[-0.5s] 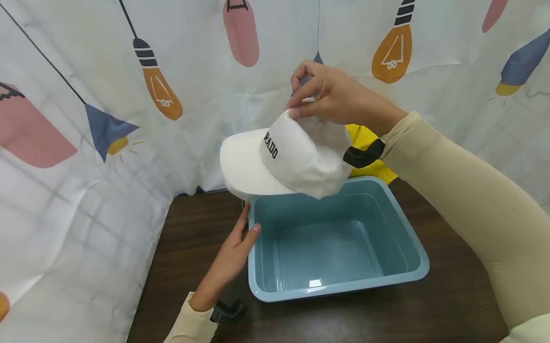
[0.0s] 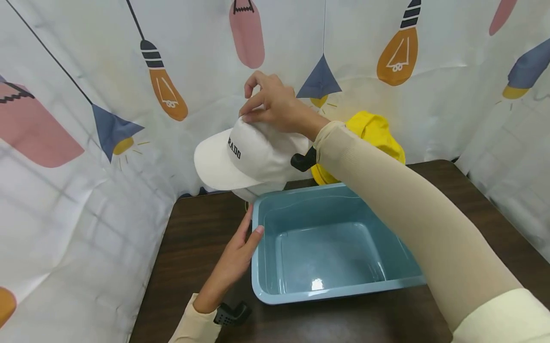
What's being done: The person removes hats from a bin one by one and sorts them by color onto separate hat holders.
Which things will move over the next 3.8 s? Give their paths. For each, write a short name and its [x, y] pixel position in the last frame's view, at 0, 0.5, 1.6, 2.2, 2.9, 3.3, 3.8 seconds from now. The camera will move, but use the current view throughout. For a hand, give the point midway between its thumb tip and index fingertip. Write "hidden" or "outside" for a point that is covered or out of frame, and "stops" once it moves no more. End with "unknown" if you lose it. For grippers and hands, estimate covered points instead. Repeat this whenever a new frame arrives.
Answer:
white baseball cap with black lettering: [256, 155] [241, 174] [250, 169] [252, 169] [248, 170] [251, 170] [253, 168]
left hand: [248, 215] [248, 216] [209, 170] [229, 166] [224, 168] [228, 173] [231, 170]
right hand: [231, 117] [208, 147] [261, 142] [267, 164] [259, 165] [263, 171] [265, 167]

